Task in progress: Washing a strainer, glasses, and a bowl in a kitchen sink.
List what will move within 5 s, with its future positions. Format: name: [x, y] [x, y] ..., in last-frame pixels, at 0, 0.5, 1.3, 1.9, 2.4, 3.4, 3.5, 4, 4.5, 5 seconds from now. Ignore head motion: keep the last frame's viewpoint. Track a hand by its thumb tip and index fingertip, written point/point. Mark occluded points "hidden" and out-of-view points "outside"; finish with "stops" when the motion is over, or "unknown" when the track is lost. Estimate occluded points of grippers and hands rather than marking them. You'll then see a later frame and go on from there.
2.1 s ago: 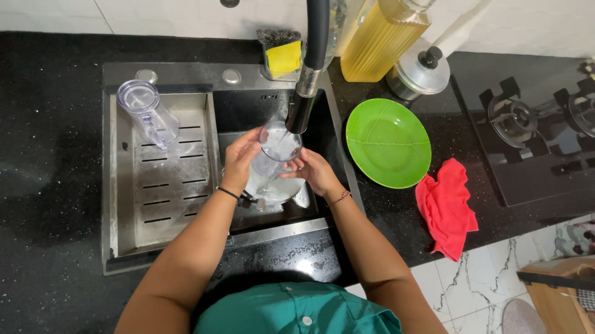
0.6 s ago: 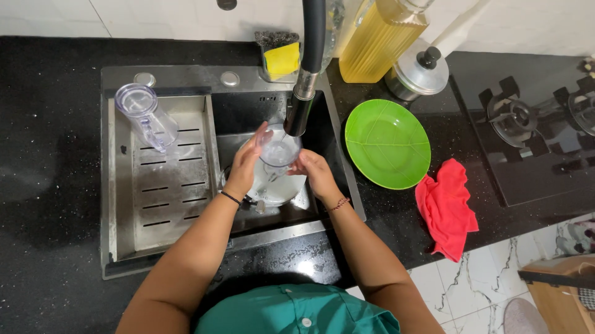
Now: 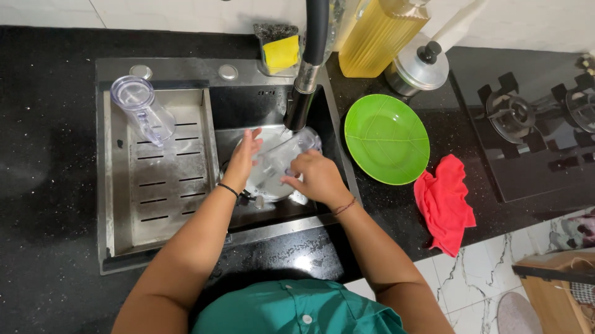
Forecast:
clear plastic mug with handle: [286, 157] [275, 159] [263, 150] [279, 147] [285, 148] [292, 154] [293, 154] [290, 166] [272, 145] [273, 148]
left hand: [246, 132]/[259, 129] [266, 140]/[274, 140] [274, 154]/[261, 126] [284, 155]/[268, 126] [249, 131]/[255, 125] [271, 151]/[277, 138] [273, 152]/[278, 137] [265, 179]/[287, 133] [264, 154]/[264, 130] [277, 163]/[263, 135]
right hand: [282, 180]/[295, 174] [279, 198]/[284, 191] [264, 153]/[262, 128] [287, 136]/[290, 120] [318, 128]/[317, 115] [301, 137]/[282, 151] [299, 138]/[278, 152] [279, 159]/[265, 166] [302, 137]/[284, 149] [304, 138]/[285, 148]

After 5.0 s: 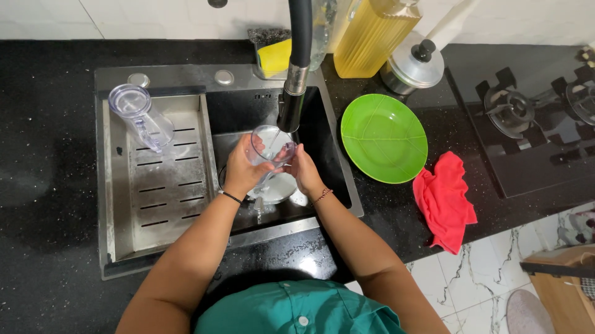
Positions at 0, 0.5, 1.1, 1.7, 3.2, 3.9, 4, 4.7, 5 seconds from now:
clear plastic mug with handle: [270, 153] [263, 157] [260, 150] [263, 141] [267, 145] [283, 154] [282, 154] stops
left hand: [274, 169]/[259, 141] [259, 152]/[258, 143] [240, 138]/[242, 122] [231, 132]/[248, 126] [234, 128]/[242, 123] [269, 146]/[267, 126] stops
right hand: [301, 143]/[282, 153] [294, 147]/[282, 159] [285, 151]/[278, 162] [279, 149]/[279, 158] [267, 131]/[269, 133] [308, 140]/[312, 152] [306, 143]/[310, 154] [304, 140]/[302, 154] [304, 141]/[303, 155]

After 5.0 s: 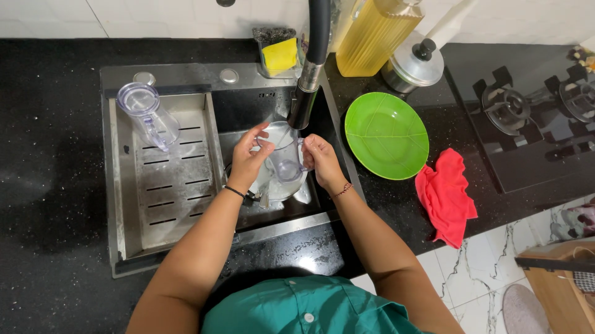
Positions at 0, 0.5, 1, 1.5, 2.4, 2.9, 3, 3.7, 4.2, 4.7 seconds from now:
clear plastic mug with handle: [282, 152] [275, 145] [276, 145] [289, 156] [305, 177] [316, 171] [310, 177] [146, 182] [151, 163] [150, 157]
left hand: [273, 147]/[268, 124] [274, 145]/[258, 120] [272, 143]/[257, 119] [277, 171]/[282, 162] [274, 188]/[265, 177] [296, 227]/[292, 164] [310, 242]/[295, 182] [163, 186]/[126, 154] [159, 162]/[127, 128] [172, 162]/[117, 121]
right hand: [307, 138]/[306, 151] [303, 136]/[297, 144] [304, 136]/[297, 145] [286, 160]/[299, 155] [322, 155]/[323, 167] [344, 172]/[335, 180] [337, 179]/[329, 187] [333, 183]/[323, 184] [341, 183]/[330, 185] [356, 191]/[346, 194]

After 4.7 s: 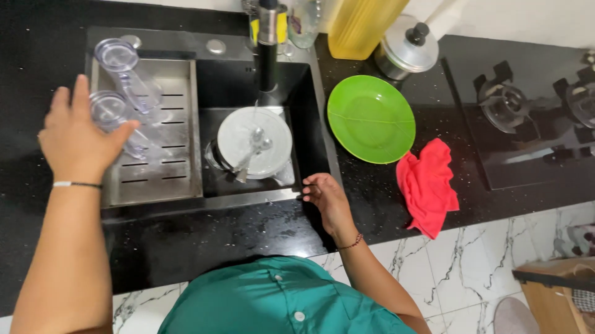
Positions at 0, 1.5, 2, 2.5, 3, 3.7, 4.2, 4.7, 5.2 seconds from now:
small metal spoon: hidden [247, 145] [250, 138] [255, 144] [247, 127] [247, 123] [253, 136] [216, 123] [170, 132]
left hand: [135, 128]/[79, 79] [236, 120]/[229, 113] [229, 127]/[214, 116] [249, 123]/[249, 123] [241, 113]/[243, 111] [249, 119]/[250, 119] [256, 126]/[257, 125] [218, 112]/[222, 104] [171, 128]/[165, 116]
right hand: [322, 177]/[312, 179] [244, 151]/[247, 157] [262, 143]/[253, 126] [249, 137]/[246, 146] [248, 136]/[246, 143] [247, 140]/[247, 146] [247, 158]/[256, 159] [253, 167]/[252, 160] [254, 170]/[247, 166]

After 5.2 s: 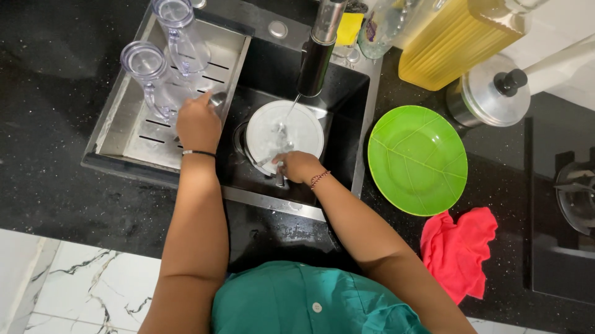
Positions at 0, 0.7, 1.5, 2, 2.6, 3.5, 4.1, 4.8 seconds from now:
small metal spoon: [208, 109] [208, 116] [205, 121] stops
large metal spoon: hidden [285, 160] [271, 130] [275, 139] [288, 138] [283, 146] [283, 139] [287, 137]
left hand: [211, 105]/[209, 92] [214, 111]/[206, 99] [257, 105]/[255, 81] [274, 112]/[276, 111] [287, 119]/[292, 115] [282, 118]/[286, 117] [282, 115]/[286, 111] [282, 115]/[286, 104]
right hand: [278, 171]/[274, 165] [284, 171]/[285, 165] [274, 147]/[272, 147] [272, 158]/[270, 157] [280, 144]/[277, 134] [281, 139]/[279, 140] [285, 130]/[293, 117] [285, 130]/[281, 133]

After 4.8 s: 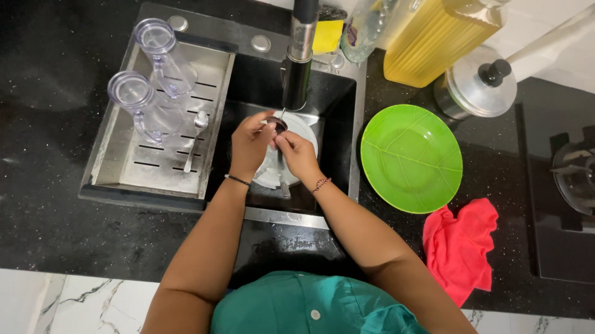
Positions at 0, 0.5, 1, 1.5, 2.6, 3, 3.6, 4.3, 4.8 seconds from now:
large metal spoon: [279, 147] [276, 139] [278, 141] [275, 145] [218, 122] [184, 111] [187, 124] [193, 132] [194, 135]
left hand: [272, 126]/[274, 114] [273, 126]/[277, 117] [274, 126]/[275, 110] [271, 128]/[275, 121] [234, 119]/[238, 119] [188, 115]/[181, 116] [190, 130]/[184, 125] [192, 134]/[184, 127] [193, 121]/[183, 117]
right hand: [277, 139]/[273, 143] [275, 141]/[274, 136] [273, 144]/[271, 143] [271, 143]/[272, 142] [269, 167]/[271, 169] [271, 172]/[273, 168] [268, 176]/[272, 172] [270, 179]/[273, 173] [280, 179]/[281, 175]

